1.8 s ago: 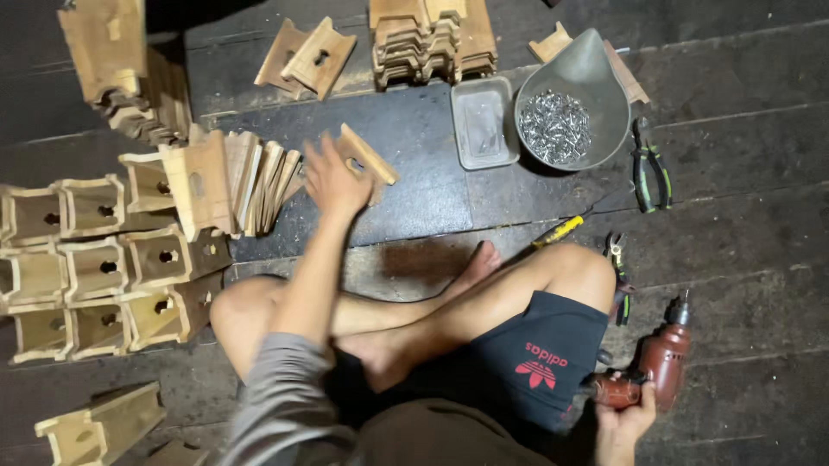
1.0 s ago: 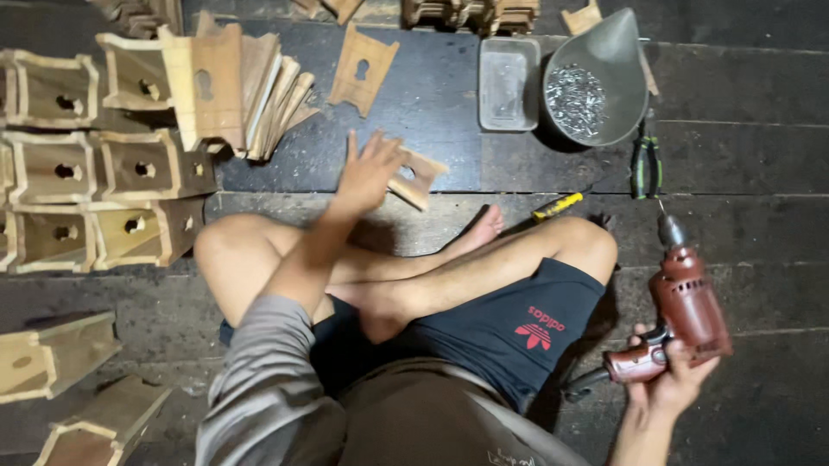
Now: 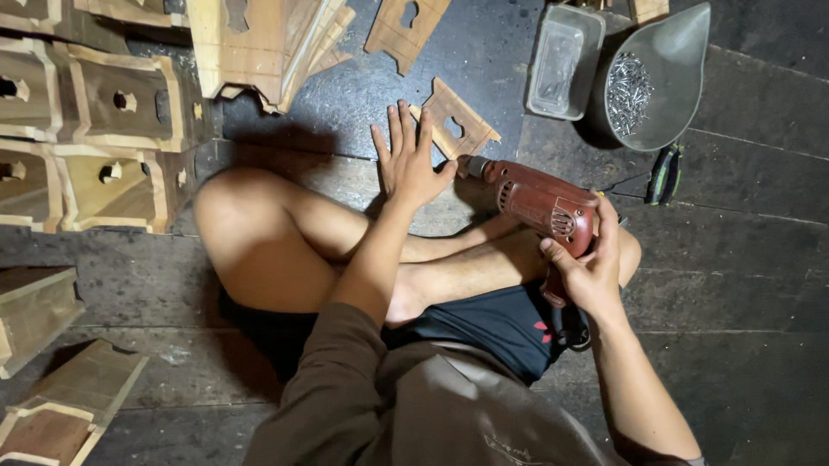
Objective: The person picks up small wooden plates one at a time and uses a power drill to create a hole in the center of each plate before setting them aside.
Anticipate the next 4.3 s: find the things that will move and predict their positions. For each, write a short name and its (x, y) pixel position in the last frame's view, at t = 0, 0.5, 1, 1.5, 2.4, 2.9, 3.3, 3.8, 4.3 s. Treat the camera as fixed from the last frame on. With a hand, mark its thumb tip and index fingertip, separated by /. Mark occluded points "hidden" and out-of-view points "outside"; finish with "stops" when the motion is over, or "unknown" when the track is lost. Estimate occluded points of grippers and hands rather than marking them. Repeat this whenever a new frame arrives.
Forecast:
red power drill: (544, 205) (526, 190) (509, 179) (507, 139) (469, 121) (472, 125) (501, 149) (489, 147) (509, 152)
left hand: (454, 165)/(425, 111) (456, 174)/(431, 111) (458, 172)/(431, 109) (419, 126)/(412, 103) (439, 142)/(418, 104) (447, 145)/(423, 105) (438, 148)/(423, 100) (450, 166)/(423, 101) (450, 156)/(422, 102)
right hand: (549, 240)/(598, 192) (526, 233)/(570, 166) (522, 226)/(546, 153) (527, 183)/(557, 103) (490, 167)/(506, 83) (493, 177)/(506, 88) (518, 192)/(543, 117) (510, 193)/(525, 114) (527, 203)/(556, 118)

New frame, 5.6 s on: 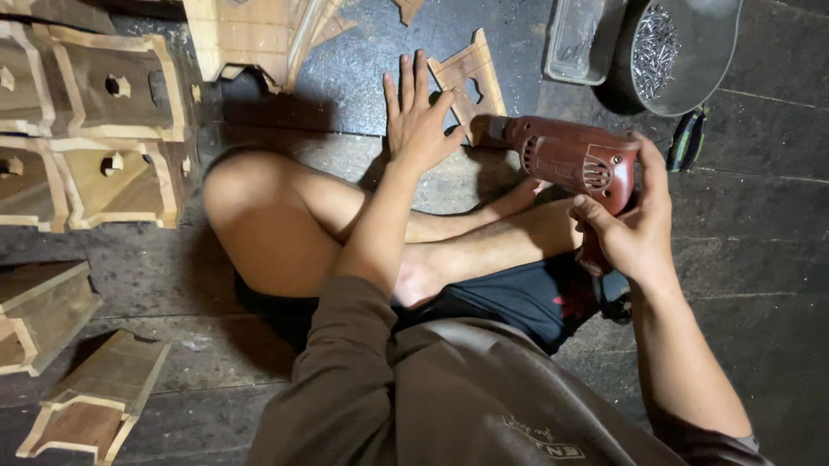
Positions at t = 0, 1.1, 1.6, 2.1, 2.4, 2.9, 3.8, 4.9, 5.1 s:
red power drill: (574, 158) (521, 147) (541, 99) (514, 84) (500, 77) (527, 91) (528, 121) (645, 163) (640, 178)
small wooden plate with keyhole cutout: (470, 89) (469, 85) (467, 84) (465, 79) (466, 77) (465, 79) (467, 83) (440, 100) (442, 93)
left hand: (464, 125)/(453, 106) (447, 144)/(452, 94) (441, 87)/(428, 48) (436, 87)/(432, 55) (457, 113)/(430, 50) (453, 115)/(436, 52) (456, 106)/(433, 53) (460, 137)/(420, 79) (466, 140)/(438, 76)
right hand: (580, 196)/(636, 136) (536, 198)/(558, 114) (552, 145)/(593, 57) (529, 128)/(557, 44) (519, 128)/(539, 34) (544, 142)/(566, 48) (542, 164)/(569, 85) (650, 208)/(670, 178) (641, 216)/(664, 196)

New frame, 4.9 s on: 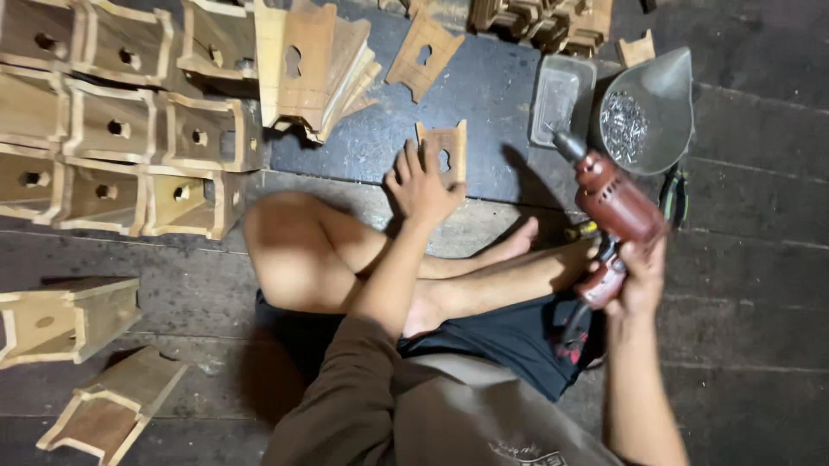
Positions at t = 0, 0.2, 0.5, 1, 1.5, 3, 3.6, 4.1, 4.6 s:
red power drill: (617, 203) (621, 221) (597, 214) (601, 220) (590, 212) (545, 209) (522, 191) (535, 179) (504, 149)
small wooden plate with keyhole cutout: (443, 157) (446, 153) (440, 113) (311, 37) (309, 58) stops
small wooden plate with keyhole cutout: (424, 54) (424, 54) (424, 54) (424, 54) (441, 45) (463, 149) (465, 149) (469, 147) (462, 148)
left hand: (460, 188)/(427, 142) (467, 192)/(443, 140) (431, 139)/(411, 81) (343, 86)/(291, 19) (443, 79)/(439, 39) (469, 181)/(447, 136) (481, 183)/(448, 137) (484, 184)/(451, 136) (434, 156)/(428, 139)
right hand: (625, 240)/(642, 217) (626, 255)/(646, 239) (598, 248)/(630, 226) (597, 250)/(633, 228) (590, 241)/(625, 219) (551, 242)/(591, 197) (525, 228)/(545, 161) (547, 211)/(568, 147) (518, 179)/(540, 118)

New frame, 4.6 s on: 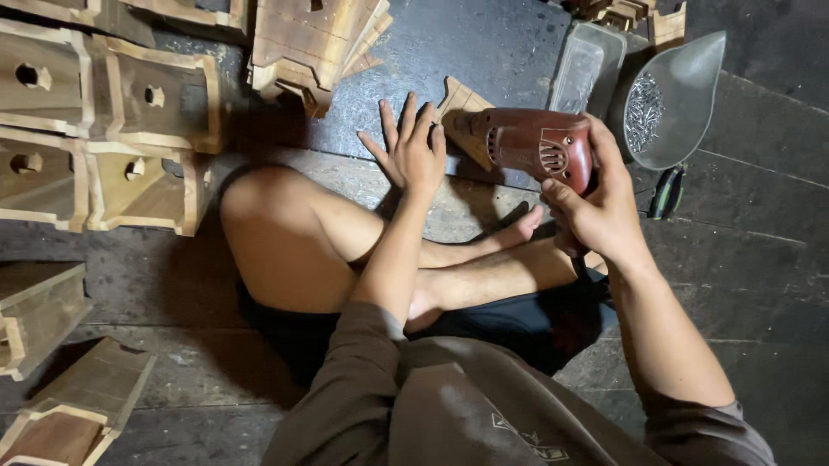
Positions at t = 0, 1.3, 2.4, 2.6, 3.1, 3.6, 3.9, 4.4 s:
red power drill: (535, 144) (532, 139) (526, 162) (531, 160) (619, 192) (635, 221) (610, 219) (571, 204)
small wooden plate with keyhole cutout: (469, 120) (469, 122) (474, 121) (474, 119) (473, 118) (466, 154) (468, 139) (471, 128)
left hand: (438, 129)/(432, 107) (470, 142)/(431, 101) (477, 154)/(442, 107) (469, 159)/(442, 108) (466, 153)/(503, 115) (445, 153)/(444, 112) (469, 168)/(459, 122) (470, 163)/(452, 110)
right hand: (547, 181)/(582, 114) (546, 185)/(566, 109) (543, 208)/(562, 126) (548, 202)/(568, 126) (626, 235)/(678, 184) (634, 261)/(688, 219) (614, 259)/(664, 212) (582, 242)/(624, 197)

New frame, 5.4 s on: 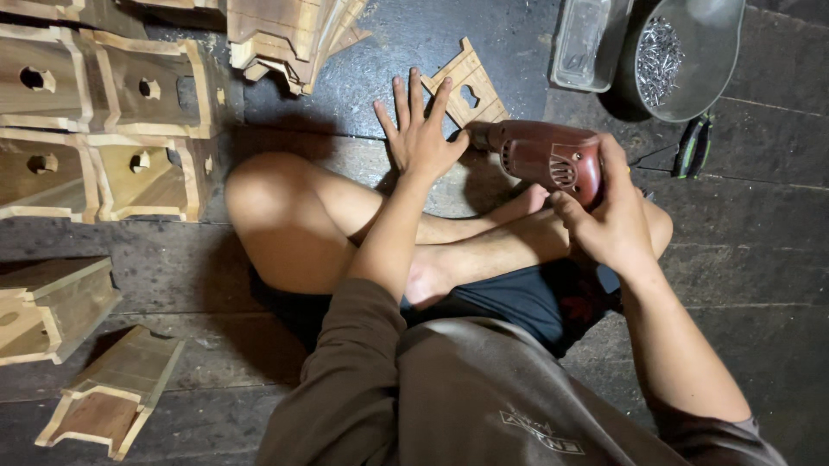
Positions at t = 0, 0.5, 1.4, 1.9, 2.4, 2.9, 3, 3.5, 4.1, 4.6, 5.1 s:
red power drill: (547, 157) (530, 148) (530, 82) (508, 82) (496, 81) (526, 110) (529, 113) (530, 118) (511, 115) (624, 153) (692, 277)
small wooden plate with keyhole cutout: (468, 95) (467, 96) (463, 86) (464, 87) (463, 88) (466, 88) (466, 88) (466, 90) (464, 88) (450, 98) (441, 93)
left hand: (466, 135)/(447, 78) (474, 146)/(446, 78) (430, 99)/(426, 72) (432, 97)/(426, 73) (445, 112)/(422, 69) (446, 113)/(421, 67) (445, 116)/(421, 68) (449, 115)/(419, 67) (472, 128)/(418, 69) (451, 130)/(417, 68) (476, 117)/(446, 70)
right hand: (558, 198)/(587, 134) (547, 189)/(571, 114) (544, 121)/(568, 44) (528, 126)/(545, 37) (520, 126)/(528, 44) (542, 150)/(560, 80) (546, 151)/(564, 84) (546, 156)/(566, 87) (529, 164)/(550, 72) (631, 200)/(685, 138) (684, 306)/(676, 291)

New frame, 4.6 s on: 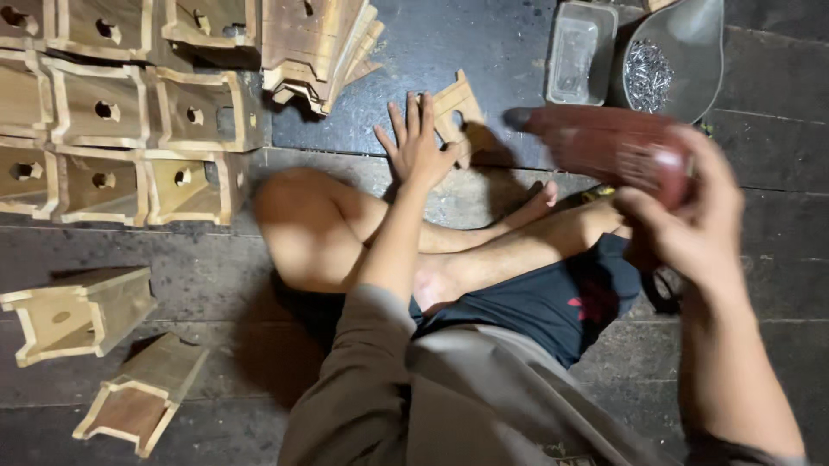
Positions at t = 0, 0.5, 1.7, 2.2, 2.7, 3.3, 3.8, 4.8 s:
red power drill: (611, 149) (710, 285) (652, 307) (653, 307) (654, 306) (648, 301) (656, 298) (594, 187)
small wooden plate with keyhole cutout: (456, 119) (447, 114) (300, 13) stops
pale wooden plate with keyhole cutout: hidden hidden outside outside (502, 78) (469, 39) (497, 92) (485, 121)
small wooden plate with keyhole cutout: hidden hidden hidden hidden hidden (483, 29) (453, 23) (453, 23)
left hand: (458, 148)/(425, 94) (481, 136)/(451, 95) outside outside (484, 111)/(512, 47) (529, 69)/(465, 37) (462, 126)/(491, 76) (486, 158)/(463, 120)
right hand: (623, 192)/(666, 131) (704, 314)/(696, 300) (640, 318)/(641, 331) unknown

